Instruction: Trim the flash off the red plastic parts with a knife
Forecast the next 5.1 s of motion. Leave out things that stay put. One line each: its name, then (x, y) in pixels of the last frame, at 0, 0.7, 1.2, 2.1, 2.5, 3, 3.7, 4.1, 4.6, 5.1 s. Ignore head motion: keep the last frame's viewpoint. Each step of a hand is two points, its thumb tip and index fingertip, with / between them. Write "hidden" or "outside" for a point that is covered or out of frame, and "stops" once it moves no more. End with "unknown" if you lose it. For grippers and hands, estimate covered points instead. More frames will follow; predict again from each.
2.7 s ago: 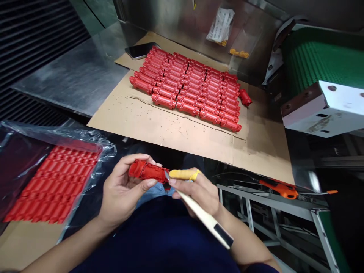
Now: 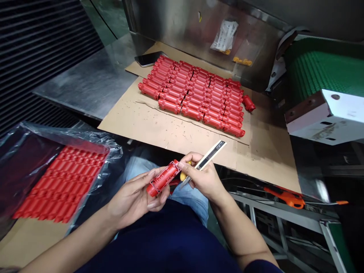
cream-handled utility knife: (205, 161) (209, 164) (225, 160) (234, 175) (216, 170) (215, 181) (205, 180) (213, 203) (210, 217) (209, 215)
red plastic tube part: (164, 178) (163, 174) (119, 112) (99, 90) stops
red plastic tube part: (149, 91) (149, 91) (149, 91) (141, 90) (170, 172) (179, 170) (168, 170) (169, 169) (167, 169) (166, 168)
left hand: (157, 168)/(172, 175) (158, 162)/(164, 179) (124, 120)/(122, 121) (148, 97)/(145, 92) (169, 174)/(179, 165) (166, 163)/(162, 171) (173, 172)/(167, 160) (168, 164)/(164, 154) (165, 161)/(165, 154) (165, 161)/(165, 153)
right hand: (175, 163)/(179, 167) (178, 162)/(182, 170) (194, 153)/(193, 150) (205, 162)/(201, 165) (187, 163)/(187, 173) (194, 170)/(192, 178) (186, 169)/(184, 181) (193, 183)/(191, 172) (181, 201)/(177, 188) (181, 200)/(178, 189)

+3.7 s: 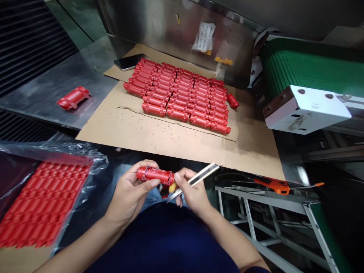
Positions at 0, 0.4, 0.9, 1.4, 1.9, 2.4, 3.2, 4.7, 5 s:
cream-handled utility knife: (195, 180) (201, 203) (197, 218) (197, 216) (197, 218) (198, 205) (192, 216) (214, 185) (198, 174)
red plastic tube part: (156, 175) (156, 174) (155, 174) (153, 174) (154, 175) (156, 177) (156, 180) (159, 189) (153, 179)
left hand: (160, 177)/(154, 165) (155, 170)/(151, 159) (152, 167)/(152, 159) (151, 167)/(152, 158) (151, 167)/(153, 159) (155, 176)/(148, 168) (158, 182)/(151, 176) (156, 181)/(158, 166) (127, 181)/(160, 167)
right hand: (174, 172)/(174, 184) (181, 186)/(177, 175) (170, 206)/(162, 193) (170, 204)/(164, 194) (168, 205)/(162, 194) (176, 191)/(173, 181) (170, 195)/(164, 184) (182, 172)/(179, 169) (167, 179)/(172, 179)

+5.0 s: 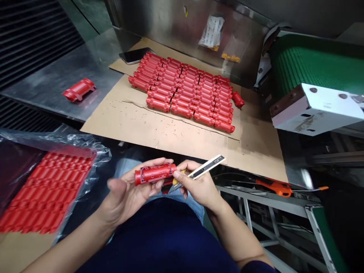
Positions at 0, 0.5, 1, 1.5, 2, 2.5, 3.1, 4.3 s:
cream-handled utility knife: (200, 171) (207, 207) (192, 215) (194, 212) (196, 217) (195, 226) (208, 203) (225, 223)
left hand: (129, 174)/(162, 162) (149, 165)/(154, 158) (155, 168)/(165, 161) (156, 170)/(167, 163) (155, 171)/(167, 163) (156, 170)/(165, 162) (154, 167)/(163, 159) (155, 163)/(163, 158)
right hand: (169, 173)/(173, 174) (174, 195)/(169, 186) (160, 207)/(153, 198) (161, 205)/(156, 202) (162, 210)/(156, 204) (162, 211)/(154, 204) (172, 223)/(164, 211) (176, 218)/(179, 226)

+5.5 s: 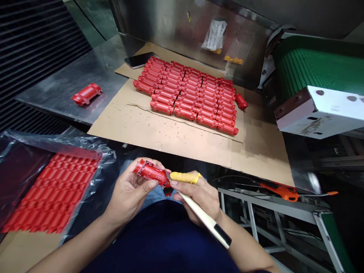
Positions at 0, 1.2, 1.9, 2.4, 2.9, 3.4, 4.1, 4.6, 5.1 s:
cream-handled utility knife: (202, 216) (205, 211) (210, 203) (199, 213) (198, 213) (200, 221) (189, 230) (219, 187) (241, 187)
red plastic tube part: (153, 172) (156, 171) (157, 173) (160, 181) (160, 181) (160, 181) (154, 179) (161, 181) (141, 217)
left hand: (158, 178)/(155, 165) (160, 177)/(150, 152) (156, 175)/(149, 155) (162, 185)/(157, 167) (163, 186)/(157, 168) (163, 186)/(156, 168) (164, 186)/(155, 170) (155, 180)/(152, 163) (140, 172)/(135, 157)
right hand: (177, 195)/(172, 183) (180, 193)/(171, 185) (186, 188)/(182, 178) (172, 196)/(168, 184) (173, 197)/(168, 183) (175, 198)/(171, 187) (166, 195)/(160, 186) (208, 191)/(200, 183) (216, 176)/(212, 168)

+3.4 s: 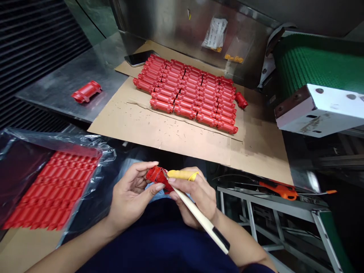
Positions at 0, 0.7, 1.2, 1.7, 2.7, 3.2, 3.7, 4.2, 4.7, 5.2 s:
cream-handled utility knife: (199, 216) (187, 225) (218, 183) (239, 184) (225, 176) (209, 176) (210, 180) (204, 182) (208, 181) (201, 208)
red plastic tube part: (160, 178) (154, 176) (160, 178) (142, 212) (98, 93) stops
red plastic tube part: (143, 86) (143, 86) (143, 86) (143, 86) (134, 116) (171, 169) (170, 169) (165, 166) (161, 165) (152, 163)
left hand: (162, 183)/(156, 165) (163, 183)/(154, 167) (155, 177)/(151, 160) (140, 168)/(135, 153) (140, 121)/(143, 115) (164, 178)/(158, 170) (168, 177)/(158, 163) (166, 162)/(162, 156) (157, 158)/(158, 158) (152, 160)/(147, 147)
right hand: (174, 194)/(170, 183) (166, 192)/(159, 183) (207, 187)/(200, 180) (215, 173)/(212, 166) (198, 163)/(196, 163) (181, 171)/(185, 173) (185, 171)/(185, 176) (182, 172)/(182, 181) (177, 174)/(181, 183) (176, 191)/(171, 178)

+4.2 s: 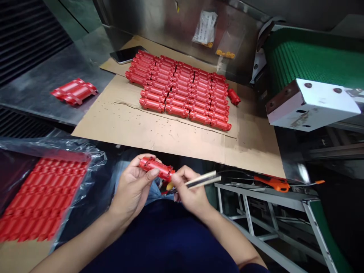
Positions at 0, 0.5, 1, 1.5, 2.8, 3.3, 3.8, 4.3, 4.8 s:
cream-handled utility knife: (198, 182) (201, 181) (194, 211) (192, 213) (198, 227) (199, 211) (191, 223) (190, 220) (193, 245)
red plastic tube part: (157, 168) (154, 167) (142, 166) (145, 169) (152, 176) (149, 172) (152, 182) (151, 181) (149, 173)
left hand: (158, 164)/(153, 158) (149, 160)/(150, 160) (142, 163)/(137, 150) (143, 164)/(142, 153) (153, 168)/(156, 159) (146, 165)/(152, 154) (155, 169)/(168, 162) (155, 168)/(167, 162) (151, 162)/(162, 156)
right hand: (175, 173)/(176, 182) (169, 176)/(174, 184) (169, 194)/(161, 182) (163, 201)/(155, 192) (158, 205)/(156, 198) (171, 203)/(162, 193) (157, 221)/(144, 208) (156, 214)/(147, 205) (155, 236)/(141, 233)

